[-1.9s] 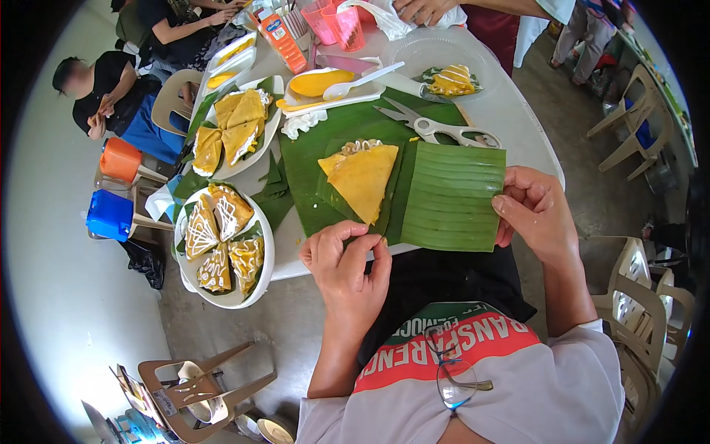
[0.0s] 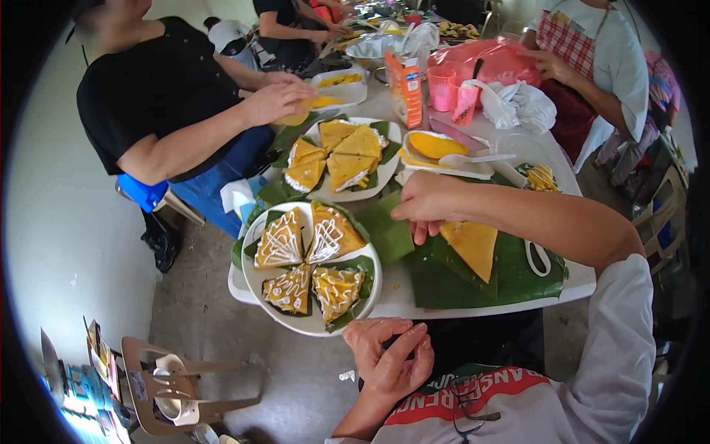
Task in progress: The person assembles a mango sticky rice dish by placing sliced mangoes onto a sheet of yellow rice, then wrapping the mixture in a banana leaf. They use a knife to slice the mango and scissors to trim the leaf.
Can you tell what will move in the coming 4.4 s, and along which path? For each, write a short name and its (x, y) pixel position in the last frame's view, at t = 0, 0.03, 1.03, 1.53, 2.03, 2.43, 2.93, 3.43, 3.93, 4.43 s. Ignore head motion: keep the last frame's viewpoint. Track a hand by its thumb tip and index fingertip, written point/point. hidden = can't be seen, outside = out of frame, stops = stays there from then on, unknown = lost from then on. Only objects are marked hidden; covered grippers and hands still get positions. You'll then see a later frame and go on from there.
square piece of banana leaf: (385, 228) (390, 233) (396, 236) stops
plain folded yellow crepe on a leaf liner: (470, 243) (470, 243) (470, 243) (470, 243) (473, 249) (473, 248) (474, 249) (470, 250) (476, 246) (489, 249)
left hand: (418, 336)/(419, 330) (419, 335)/(420, 329) (441, 293)/(425, 263) (426, 265)/(419, 236) (423, 260)/(412, 246) (422, 256)/(416, 254) (420, 245)/(416, 242) (417, 253)/(418, 231) (424, 246)/(423, 223) (429, 241)/(431, 217)
right hand: (396, 215)/(414, 222) (395, 218)/(414, 226) (502, 194)/(501, 196) (484, 208)/(485, 211) (485, 223)/(482, 221) (491, 231)/(479, 222) (493, 228)/(483, 228) (490, 231)/(476, 225) (497, 227)/(479, 219) (510, 233)/(493, 214)

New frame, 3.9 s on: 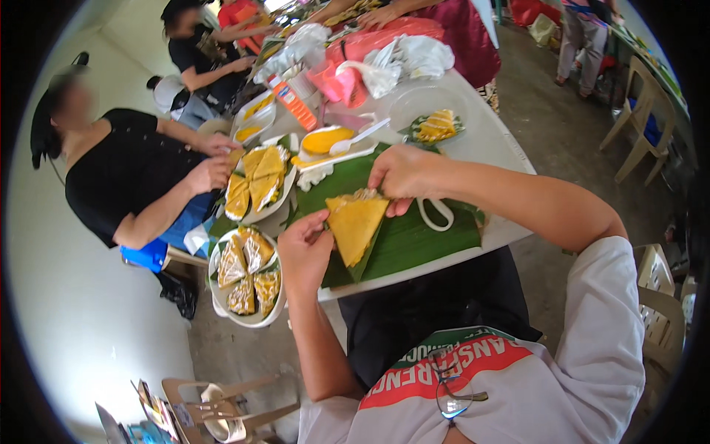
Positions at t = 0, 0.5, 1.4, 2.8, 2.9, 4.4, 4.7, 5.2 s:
plain folded yellow crepe on a leaf liner: (355, 224) (357, 225) (397, 133) (423, 90) (423, 91) (445, 96) stops
left hand: (328, 235)/(325, 215) (325, 231)/(324, 209) (348, 133)/(356, 110) (401, 88)/(409, 81) (402, 89)/(409, 82) (417, 99)/(413, 82) stops
right hand: (391, 195)/(375, 193) (394, 199)/(376, 186) (434, 125)/(413, 120) (449, 99)/(440, 94) (449, 100)/(441, 94) (483, 107)/(472, 101) (481, 103)/(475, 97) (481, 97)/(472, 87)

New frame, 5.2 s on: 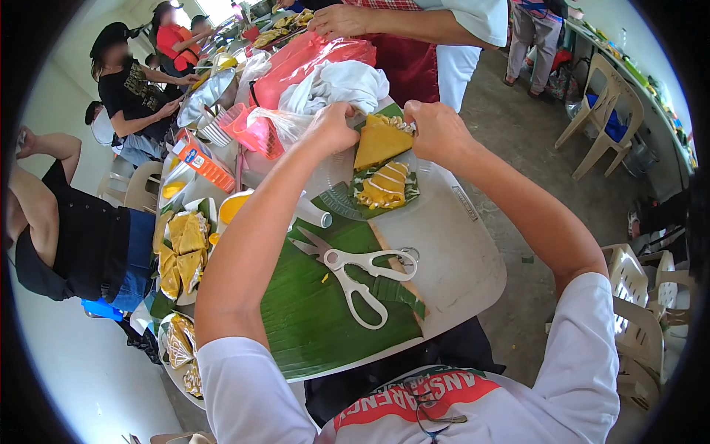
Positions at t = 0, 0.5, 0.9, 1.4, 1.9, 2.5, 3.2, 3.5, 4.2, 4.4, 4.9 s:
cream-drizzled yellow crepe on a leaf liner: (384, 185) (384, 185) (384, 184) (386, 181) (396, 184) (411, 177) (411, 171) (413, 167) (414, 162) (410, 164) (413, 177)
left hand: (354, 136)/(349, 115) (340, 140)/(336, 120) (345, 181)/(341, 165) (353, 183)/(348, 180) (372, 198)/(359, 172) (412, 203)/(381, 176) (393, 222)/(381, 206) (392, 223)/(380, 208) (353, 186)/(338, 153) (353, 190)/(341, 157) (352, 193)/(338, 160)
right hand: (424, 132)/(414, 120) (432, 145)/(427, 141) (423, 194)/(418, 192) (427, 185)/(422, 185) (437, 170)/(428, 167) (426, 138)/(425, 136) (445, 143)/(440, 142) (445, 135)/(440, 133) (436, 118)/(435, 120) (427, 126)/(416, 120) (434, 142)/(419, 133)

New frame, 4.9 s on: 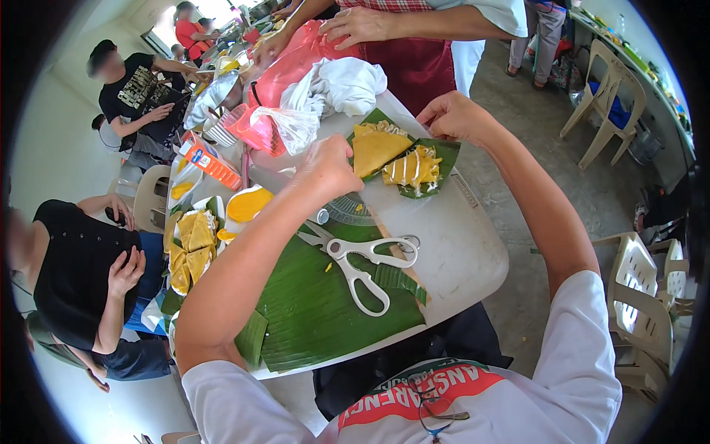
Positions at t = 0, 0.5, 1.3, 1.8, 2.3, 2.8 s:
left hand: (355, 186)/(340, 155) (363, 183)/(345, 158) (309, 212)/(307, 195) (245, 203)/(250, 185) (171, 331)/(165, 307) (150, 335)/(146, 316)
right hand: (433, 133)/(419, 125) (435, 136)/(422, 128) (358, 147)/(348, 130) (297, 156)/(284, 145) (379, 187)/(369, 167) (313, 164)/(302, 140)

